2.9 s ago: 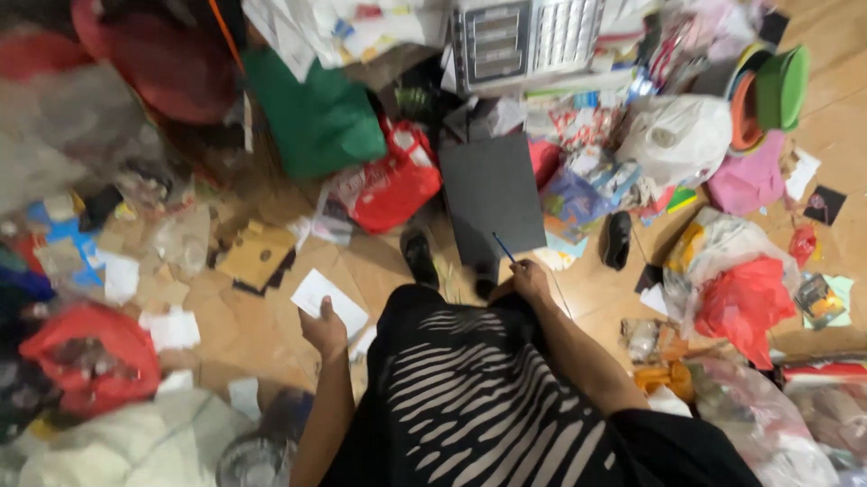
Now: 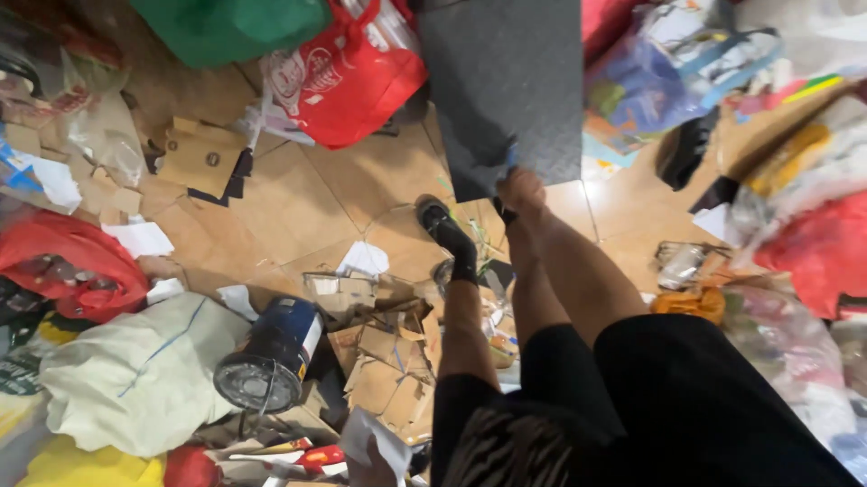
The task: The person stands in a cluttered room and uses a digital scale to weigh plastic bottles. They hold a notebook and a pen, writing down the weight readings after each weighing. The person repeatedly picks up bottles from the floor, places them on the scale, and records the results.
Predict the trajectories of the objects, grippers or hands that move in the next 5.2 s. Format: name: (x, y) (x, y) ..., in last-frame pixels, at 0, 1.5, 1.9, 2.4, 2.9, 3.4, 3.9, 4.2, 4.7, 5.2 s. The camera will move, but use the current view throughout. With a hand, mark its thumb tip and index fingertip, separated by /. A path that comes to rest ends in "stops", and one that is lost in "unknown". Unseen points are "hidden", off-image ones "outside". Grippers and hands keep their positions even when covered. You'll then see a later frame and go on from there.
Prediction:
small white notebook: (375, 444) (500, 397) (613, 387) (585, 382) (491, 416) (349, 465) (363, 412) (388, 391) (710, 467) outside
blue pencil: (512, 158) (708, 320) (693, 203) (695, 240) (590, 228) (644, 298) (708, 382) (759, 345) (839, 285) outside
black shoe: (687, 149) (687, 149) (686, 194) (689, 223) (572, 162) (545, 139) stops
left hand: (364, 454)/(343, 450) (505, 395)/(481, 386) (619, 394)/(590, 376) (589, 372)/(571, 363) (489, 417)/(477, 399) (337, 462)/(329, 457) (356, 409)/(335, 399) (372, 384)/(353, 373) (732, 474)/(700, 423) outside
right hand: (503, 180)/(513, 181) (704, 328)/(702, 335) (689, 218)/(704, 199) (696, 255)/(701, 253) (600, 240)/(600, 222) (517, 399)/(520, 387) (691, 391)/(683, 375) (707, 379)/(700, 377) (830, 300)/(803, 297) outside

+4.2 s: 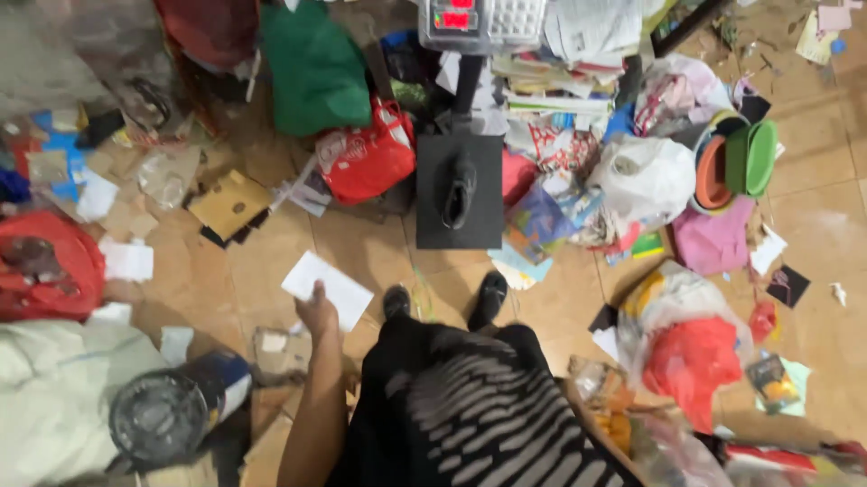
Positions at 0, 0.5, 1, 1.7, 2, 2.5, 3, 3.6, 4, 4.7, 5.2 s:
small white notebook: (328, 291) (508, 280) (584, 234) (401, 173) (338, 163) (293, 162) (285, 166) (270, 159) (265, 157) (284, 162) (273, 159)
blue pencil: (563, 293) (609, 277) (702, 237) (493, 236) (405, 263) (356, 284) (334, 285) (327, 277) (322, 278) (337, 271) (342, 271)
left hand: (321, 274)/(309, 272) (513, 266)/(503, 253) (568, 219)/(574, 215) (368, 164)/(381, 121) (304, 161)/(316, 99) (256, 167)/(273, 115) (245, 171)/(268, 110) (231, 166)/(252, 100) (225, 164)/(246, 98) (244, 165)/(267, 107) (237, 163)/(256, 103)
right hand: (554, 360)/(552, 366) (606, 285)/(596, 290) (693, 229)/(677, 237) (417, 177)/(433, 173) (349, 180)/(369, 175) (305, 197)/(316, 192) (289, 206)/(303, 196) (285, 194)/(298, 192) (281, 192)/(289, 189) (287, 194)/(302, 192) (294, 193)/(302, 195)

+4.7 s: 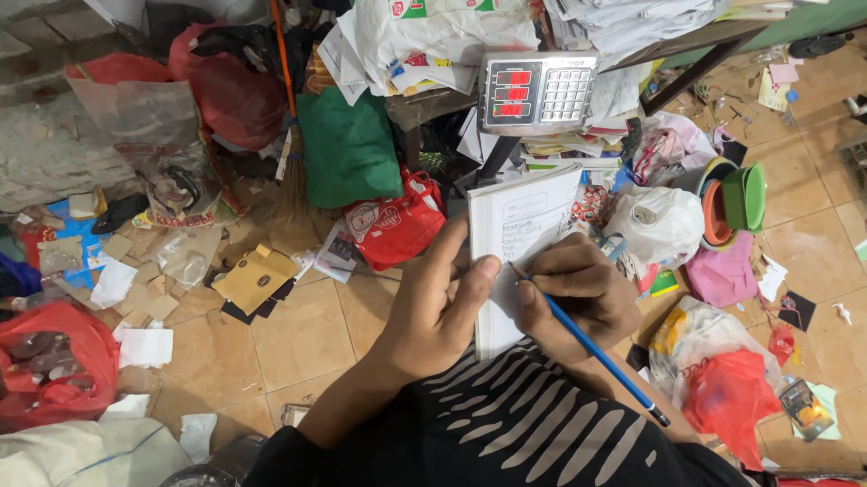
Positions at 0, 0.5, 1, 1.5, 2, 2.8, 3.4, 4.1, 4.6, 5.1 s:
small white notebook: (519, 258) (517, 257) (514, 257) (515, 265) (497, 271) (521, 275) (488, 270) (509, 265) (581, 237) (662, 214)
blue pencil: (589, 344) (588, 342) (592, 345) (592, 347) (585, 351) (606, 364) (627, 315) (602, 344) (663, 307) (788, 266)
left hand: (491, 263)/(494, 216) (491, 263)/(493, 215) (487, 262)/(487, 210) (487, 273)/(486, 223) (472, 281)/(469, 233) (495, 283)/(493, 236) (505, 258)/(474, 213) (508, 262)/(481, 214) (560, 233)/(540, 188) (649, 208)/(633, 176)
right hand: (522, 283)/(546, 282) (521, 282)/(542, 284) (520, 279)/(545, 283) (526, 284)/(551, 289) (509, 289)/(535, 292) (537, 293)/(563, 298) (579, 258)/(578, 260) (532, 280)/(554, 271) (586, 244)/(614, 243) (708, 216)/(724, 211)

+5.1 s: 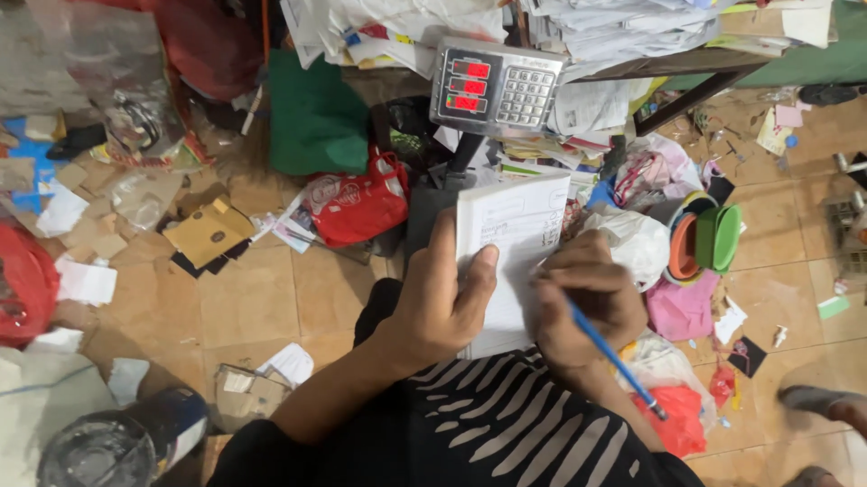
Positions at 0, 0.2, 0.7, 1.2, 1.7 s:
small white notebook: (508, 264) (515, 268) (507, 261) (528, 261) (528, 256)
blue pencil: (607, 352) (651, 345) (625, 335) (627, 333) (627, 323)
left hand: (495, 255)/(489, 216) (510, 248)/(497, 201) (526, 252)/(500, 208) (549, 255)/(524, 206) (550, 251)/(525, 204)
right hand: (547, 277)/(563, 275) (601, 274)/(604, 264) (552, 280)/(554, 269) (564, 278)/(582, 268) (560, 270)/(580, 261)

